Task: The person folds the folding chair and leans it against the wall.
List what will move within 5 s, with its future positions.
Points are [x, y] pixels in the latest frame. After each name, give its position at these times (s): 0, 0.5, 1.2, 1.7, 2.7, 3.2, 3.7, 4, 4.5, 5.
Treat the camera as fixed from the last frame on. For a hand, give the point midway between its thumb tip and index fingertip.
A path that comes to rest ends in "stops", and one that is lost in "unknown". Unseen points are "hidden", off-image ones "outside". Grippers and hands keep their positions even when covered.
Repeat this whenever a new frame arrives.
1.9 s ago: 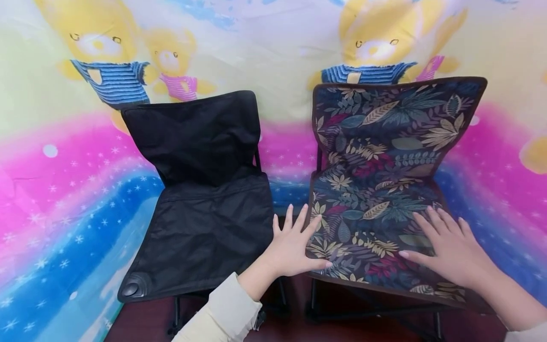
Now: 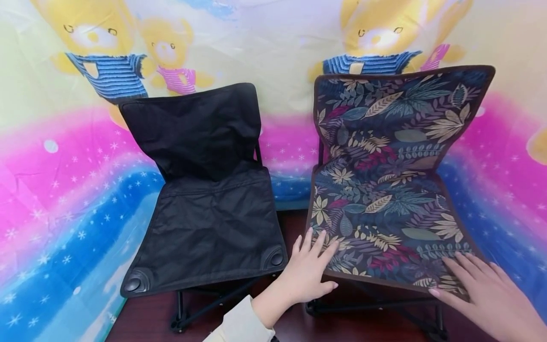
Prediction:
left hand: [342, 263] [339, 266] [324, 259] [322, 258] [326, 256] [329, 255] [331, 252] [331, 251] [334, 248] [334, 245]
right hand: [445, 275] [449, 281] [477, 286] [491, 296] [488, 287] [489, 282] [486, 274] [487, 275] [482, 267] [476, 263]

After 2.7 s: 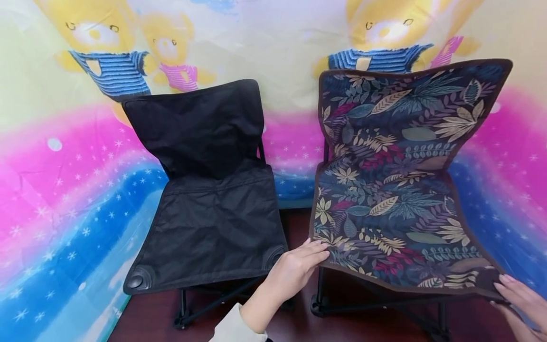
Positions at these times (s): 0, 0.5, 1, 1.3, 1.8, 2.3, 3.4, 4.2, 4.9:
leaf-patterned folding chair: [394, 190] [393, 189] [393, 190] [392, 190] [390, 190] [388, 191] [381, 191] [377, 191] [375, 192]
left hand: [328, 258] [331, 257] [333, 255] [333, 254] [336, 251] [336, 248] [334, 243] [334, 241] [336, 239]
right hand: [500, 296] [501, 291] [498, 283] [499, 283] [494, 275] [487, 270] [473, 265] [463, 260] [454, 254]

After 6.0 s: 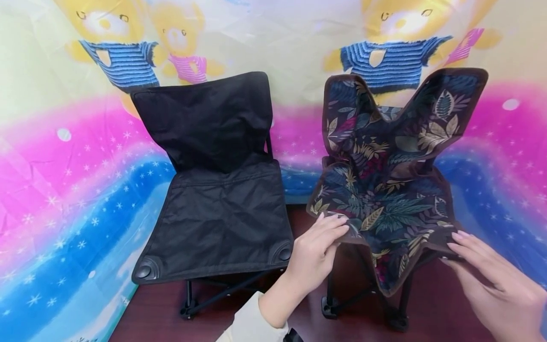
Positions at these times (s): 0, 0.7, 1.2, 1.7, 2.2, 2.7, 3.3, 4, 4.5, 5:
leaf-patterned folding chair: [384, 190] [381, 189] [379, 189] [378, 189] [376, 189] [375, 189] stops
right hand: [455, 254] [444, 247] [440, 244] [433, 243] [427, 241] [421, 238] [415, 236] [410, 234] [407, 234] unknown

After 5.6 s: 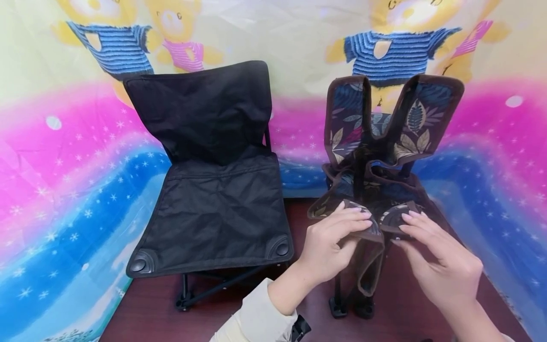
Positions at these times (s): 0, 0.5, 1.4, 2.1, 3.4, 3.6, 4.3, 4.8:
left hand: [371, 226] [373, 226] [361, 227] [341, 248] [338, 273] stops
right hand: [403, 231] [405, 231] [416, 233] [418, 249] [396, 273] [395, 276] [387, 286] [388, 285]

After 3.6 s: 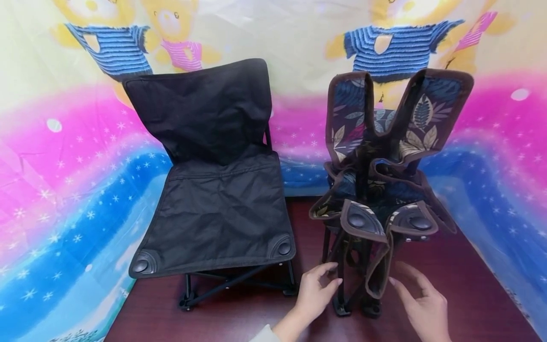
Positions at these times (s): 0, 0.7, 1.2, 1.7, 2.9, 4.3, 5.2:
leaf-patterned folding chair: [377, 185] [377, 185] [377, 185] [377, 186] [372, 176] [361, 160] [356, 151]
left hand: [342, 272] [343, 274] [345, 272] [346, 269] [342, 259] [335, 235] [336, 227]
right hand: [399, 274] [391, 283] [391, 282] [389, 275] [384, 266] [373, 242] [370, 228]

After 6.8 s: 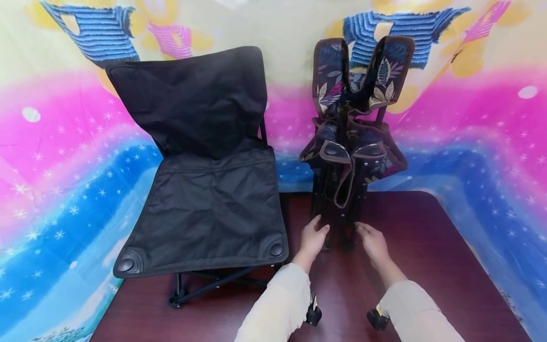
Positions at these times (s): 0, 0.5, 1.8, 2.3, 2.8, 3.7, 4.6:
left hand: [327, 220] [328, 224] [333, 238] [321, 240] [303, 246] [269, 254] [239, 261]
right hand: [361, 224] [361, 228] [367, 235] [363, 237] [355, 241] [335, 242] [306, 251]

